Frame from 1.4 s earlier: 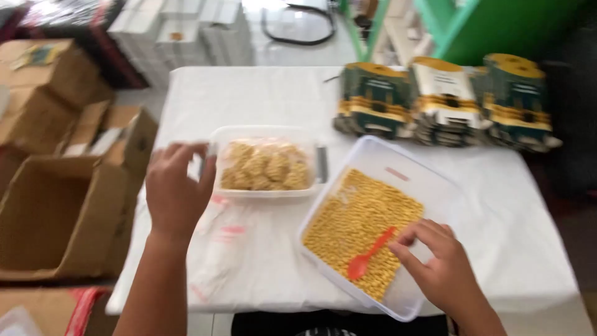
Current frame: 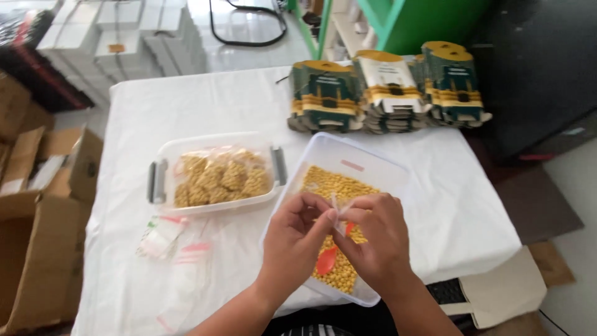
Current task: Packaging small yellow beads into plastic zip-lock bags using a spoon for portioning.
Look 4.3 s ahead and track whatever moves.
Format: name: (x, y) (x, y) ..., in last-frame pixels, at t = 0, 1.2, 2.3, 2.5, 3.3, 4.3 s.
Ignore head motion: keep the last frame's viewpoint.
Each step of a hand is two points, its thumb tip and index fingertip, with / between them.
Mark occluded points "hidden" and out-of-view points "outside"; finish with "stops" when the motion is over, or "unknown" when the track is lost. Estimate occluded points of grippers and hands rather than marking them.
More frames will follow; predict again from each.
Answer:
red plastic spoon: (329, 257) (329, 257) (329, 257) (329, 257) (329, 257) (311, 255)
small clear zip-lock bag: (336, 215) (334, 210) (335, 208) (331, 205) (322, 200) (315, 195)
left hand: (333, 211)/(329, 218) (335, 212)/(335, 217) (345, 226)/(341, 207) (340, 224)/(336, 207) (330, 214)/(324, 191) (327, 206)/(323, 182)
right hand: (330, 224)/(339, 217) (331, 215)/(342, 230) (335, 214)/(337, 227) (331, 216)/(343, 230) (337, 196)/(344, 215) (322, 251)/(321, 256)

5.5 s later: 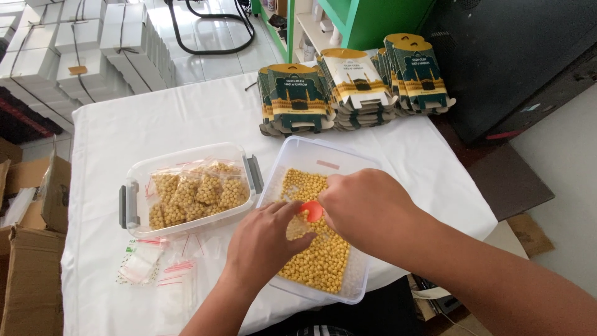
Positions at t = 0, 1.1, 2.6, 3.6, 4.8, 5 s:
red plastic spoon: (312, 211) (327, 183) (330, 199) (337, 215) (304, 262) (309, 253)
small clear zip-lock bag: (298, 225) (286, 216) (295, 222) (299, 224) (290, 211) (293, 217)
left hand: (313, 235)/(303, 205) (302, 218)/(295, 197) (311, 228)/(298, 208) (311, 228)/(298, 218) (304, 215)/(299, 200) (313, 223)/(302, 203)
right hand: (331, 209)/(346, 219) (346, 180)/(351, 189) (355, 186)/(359, 201) (353, 205)/(356, 217) (320, 246)/(324, 258) (324, 238)/(321, 244)

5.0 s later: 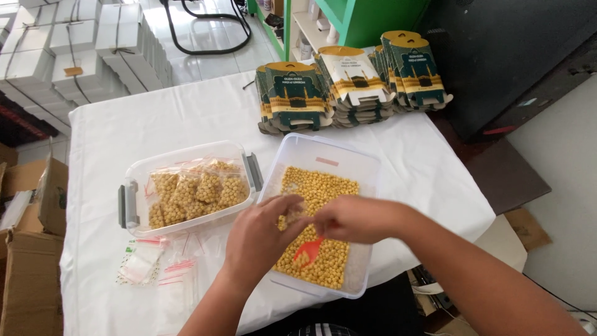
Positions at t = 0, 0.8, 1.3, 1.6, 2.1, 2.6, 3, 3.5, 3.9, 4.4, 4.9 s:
red plastic spoon: (310, 250) (329, 203) (307, 256) stops
small clear zip-lock bag: (293, 215) (294, 216) (294, 216) (301, 219) (303, 222) (304, 220) (301, 221) (279, 205) (246, 200) (207, 195) (207, 195)
small clear zip-lock bag: hidden hidden hidden hidden hidden hidden hidden hidden outside (148, 325) (191, 275)
left hand: (313, 220)/(302, 200) (310, 220)/(296, 199) (312, 225)/(295, 207) (295, 211)/(297, 211) (298, 214)/(296, 217) (290, 209)/(290, 210) (298, 216)/(296, 220) (263, 203)/(266, 209) (121, 222)/(117, 217) (162, 318)/(161, 318) (199, 249)/(178, 250)
right hand: (325, 235)/(321, 242) (351, 192)/(361, 208) (293, 227)/(307, 227) (303, 215)/(307, 217) (304, 210)/(305, 218) (313, 206)/(313, 212) (304, 211)/(309, 221) (314, 206)/(318, 216) (312, 214)/(322, 224) (312, 217)/(321, 224) (297, 243)/(301, 233)

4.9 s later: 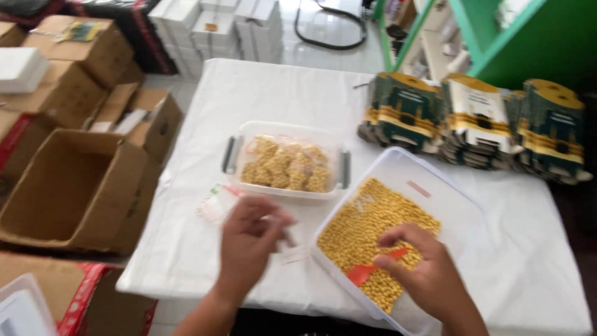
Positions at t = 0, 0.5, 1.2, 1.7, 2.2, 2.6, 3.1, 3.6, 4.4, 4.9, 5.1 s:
small clear zip-lock bag: (287, 241) (422, 219) (428, 221) (428, 212) (430, 217) (424, 225) (421, 230) (416, 242) (423, 233) (422, 239) (424, 241)
left hand: (287, 220)/(271, 213) (399, 216)/(406, 201) (415, 234)/(411, 234) (408, 226)/(402, 237) (407, 225)/(405, 232) (404, 228)/(408, 234) (399, 233)/(393, 240) (394, 248)/(391, 249) (412, 243)/(418, 217) (412, 249)/(419, 231) (412, 248)/(422, 234)
right hand: (375, 257)/(381, 249) (411, 228)/(410, 236) (401, 232)/(401, 245) (409, 228)/(411, 246) (409, 229)/(407, 242) (407, 233)/(404, 234) (409, 230)/(408, 240) (404, 238)/(403, 246) (412, 231)/(415, 244) (408, 234)/(422, 253) (413, 241)/(427, 256)

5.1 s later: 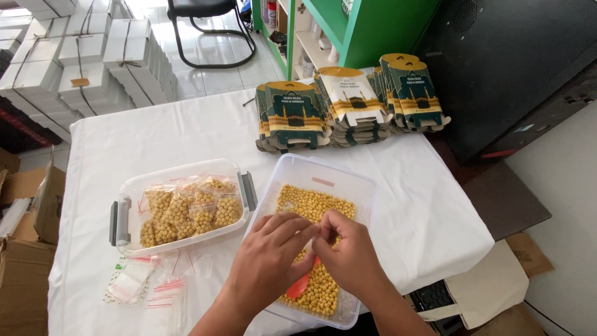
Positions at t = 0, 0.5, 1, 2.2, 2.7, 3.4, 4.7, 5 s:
red plastic spoon: (299, 284) (299, 284) (314, 292) (327, 262) (324, 221) (312, 221) (340, 228) (322, 225)
small clear zip-lock bag: (310, 240) (304, 227) (290, 220) (295, 230) (301, 239) (294, 236) (295, 242) (297, 243)
left hand: (315, 245)/(316, 230) (313, 236)/(313, 213) (300, 222)/(299, 205) (310, 231)/(308, 215) (314, 239)/(309, 219) (312, 233)/(304, 211) (307, 242)/(297, 225) (308, 245)/(298, 231)
right hand: (317, 237)/(330, 246) (334, 224)/(325, 224) (327, 269)/(333, 273) (344, 244)/(338, 252) (343, 209)/(354, 222) (339, 214)/(346, 226) (360, 216)/(356, 225) (340, 212)/(350, 226)

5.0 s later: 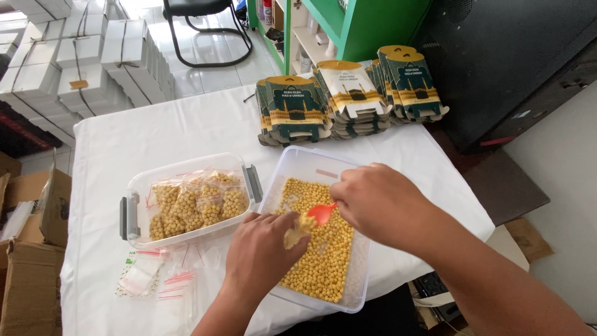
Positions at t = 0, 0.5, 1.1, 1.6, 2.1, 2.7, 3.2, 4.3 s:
red plastic spoon: (320, 215) (331, 239) (317, 268) (329, 213) (340, 218) (334, 272) (338, 219) (321, 265)
right hand: (337, 202)/(347, 215) (343, 222)/(353, 235) (329, 249)/(327, 255) (351, 198)/(352, 209) (357, 203)/(363, 217) (335, 257)/(340, 265) (355, 205)/(354, 214) (328, 241)/(336, 254)

